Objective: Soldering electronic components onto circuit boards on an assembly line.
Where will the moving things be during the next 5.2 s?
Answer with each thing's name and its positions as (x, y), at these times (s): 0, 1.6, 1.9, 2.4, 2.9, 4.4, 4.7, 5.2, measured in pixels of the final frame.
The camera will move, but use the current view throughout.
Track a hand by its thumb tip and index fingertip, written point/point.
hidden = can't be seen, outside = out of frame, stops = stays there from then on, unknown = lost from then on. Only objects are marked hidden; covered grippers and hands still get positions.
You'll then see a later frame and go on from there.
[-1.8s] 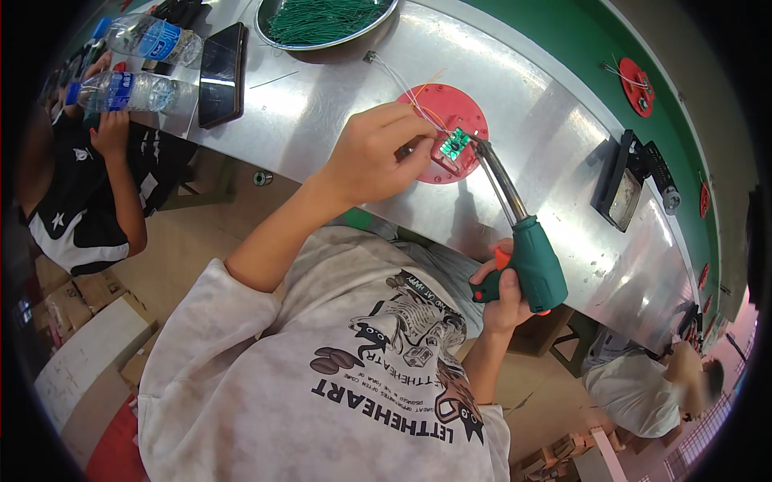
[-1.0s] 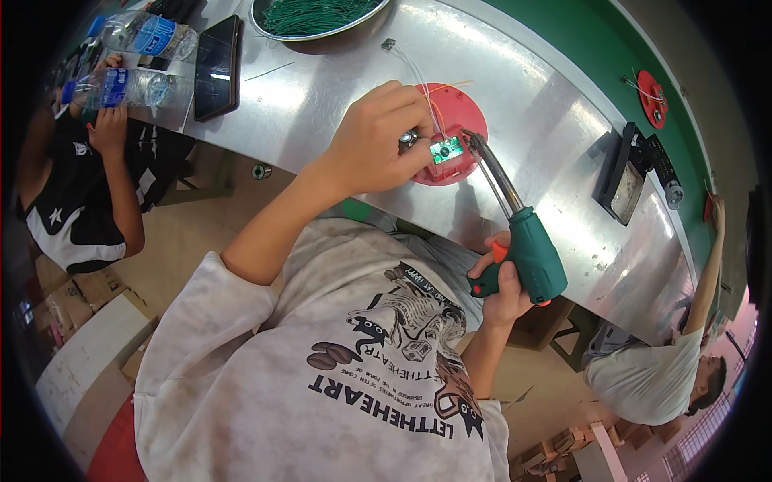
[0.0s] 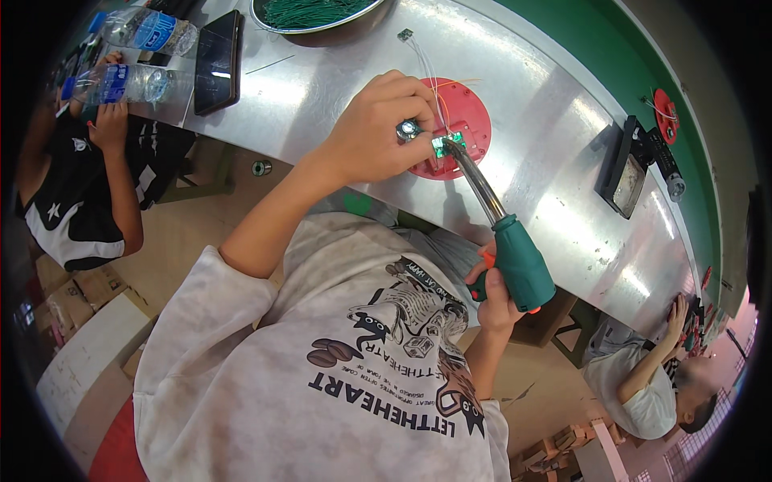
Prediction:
green soldering gun: (519, 257) (523, 258) (526, 255) (535, 263) (589, 266) (608, 243) (624, 239) (619, 246)
red disc with circuit board: (448, 129) hidden (436, 131) (436, 135) (483, 132) hidden hidden hidden
red disc with circuit board: hidden hidden hidden hidden hidden (486, 110) (487, 95) (459, 121)
right hand: (486, 268)/(495, 241) (495, 272)/(496, 245) (497, 270)/(494, 248) (509, 274)/(513, 241) (572, 272)/(570, 245) (604, 240)/(588, 226) (616, 243)/(598, 222) (616, 249)/(596, 224)

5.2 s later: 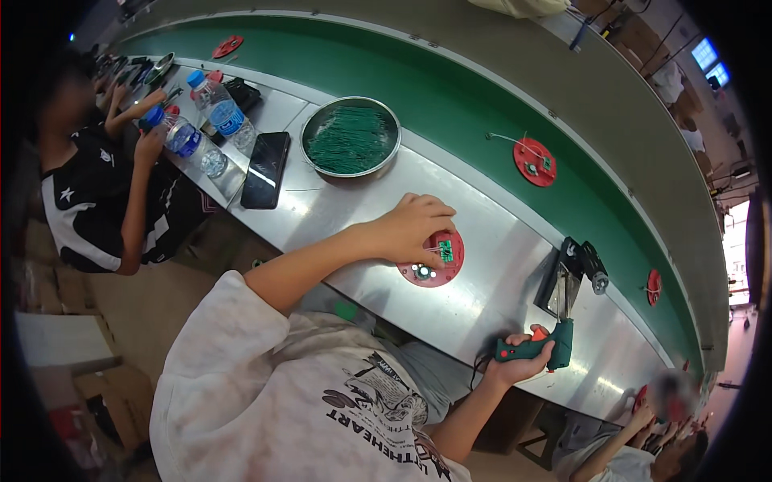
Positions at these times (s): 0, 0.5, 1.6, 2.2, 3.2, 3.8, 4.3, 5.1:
green soldering gun: (558, 341) (559, 340) (558, 339) (556, 334) (555, 329) (556, 327) (553, 325) (476, 318)
red disc with circuit board: (431, 254) (418, 239) stops
left hand: (438, 262)/(448, 234) (411, 182)/(418, 173) (374, 123)/(374, 121) (365, 107)/(366, 104) (382, 125)/(382, 121) (385, 128)/(382, 130) (413, 217)/(417, 214) (409, 247)/(411, 240)
right hand: (555, 343)/(538, 328) (555, 342)/(538, 328) (554, 340)/(535, 326) (552, 336)/(534, 323) (552, 331)/(534, 320) (552, 331)/(533, 319) (545, 329)/(530, 316) (453, 327)/(457, 311)

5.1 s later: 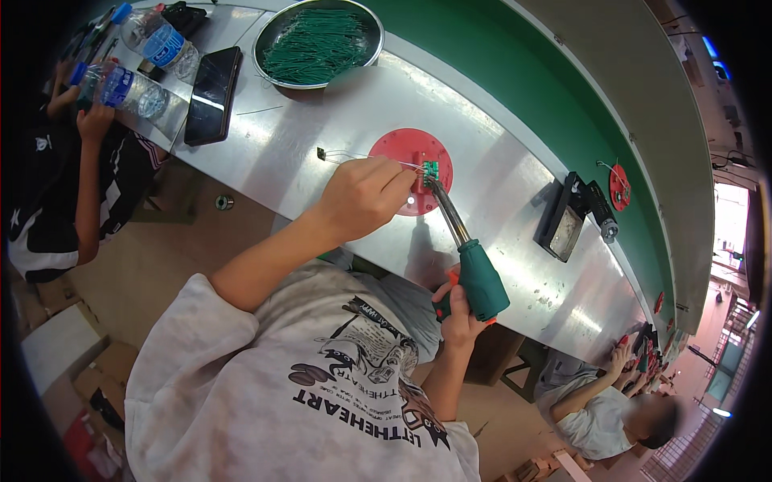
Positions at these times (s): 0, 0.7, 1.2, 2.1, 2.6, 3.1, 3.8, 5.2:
green soldering gun: (479, 277) (504, 275) (516, 269) (519, 265) (515, 268) (479, 277) (476, 268) (545, 297)
red disc with circuit board: (411, 171) (411, 171) (411, 171) (411, 171) (411, 171) (411, 171) (411, 171) (474, 138)
left hand: (403, 188)/(406, 180) (399, 184)/(410, 175) (399, 182)/(408, 174) (408, 189)/(412, 179) (389, 177)/(399, 172) (395, 184)/(409, 172) (398, 180)/(405, 171) (447, 156)/(466, 126)
right hand: (453, 286)/(457, 267) (484, 282)/(483, 257) (504, 276)/(491, 256) (510, 270)/(496, 254) (503, 273)/(489, 255) (453, 282)/(464, 257) (453, 278)/(457, 255) (538, 300)/(525, 283)

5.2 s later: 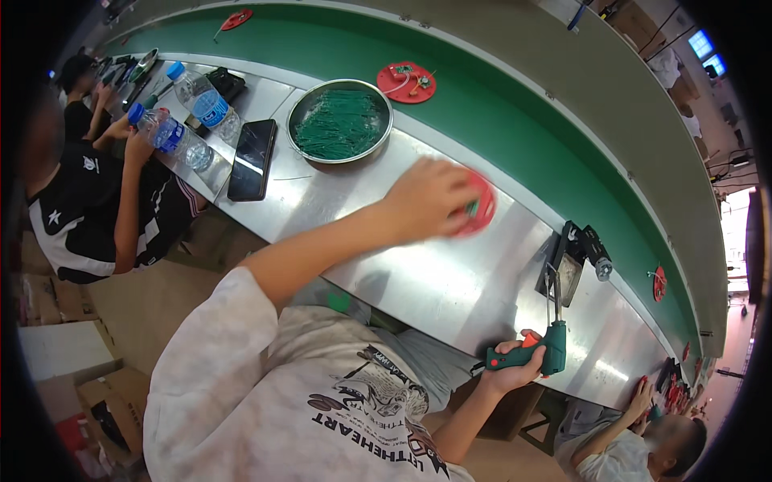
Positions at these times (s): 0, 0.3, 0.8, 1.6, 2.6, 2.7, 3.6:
green soldering gun: (551, 346) (545, 343) (545, 337) (555, 343) (550, 338) (548, 337) (487, 330)
red disc with circuit board: (466, 202) (505, 108) stops
red disc with circuit board: (407, 82) (418, 88) (438, 186) (424, 232) stops
left hand: (448, 223)/(463, 194) (424, 90)/(399, 67) (439, 176)/(461, 162) (433, 233)/(431, 218) (364, 134)/(367, 132) (364, 132)/(365, 129) (415, 241)/(418, 237)
right hand: (544, 349)/(531, 335) (539, 345)/(531, 332) (535, 340)/(527, 329) (551, 343)/(535, 331) (544, 340)/(532, 329) (539, 336)/(530, 326) (460, 338)/(468, 314)

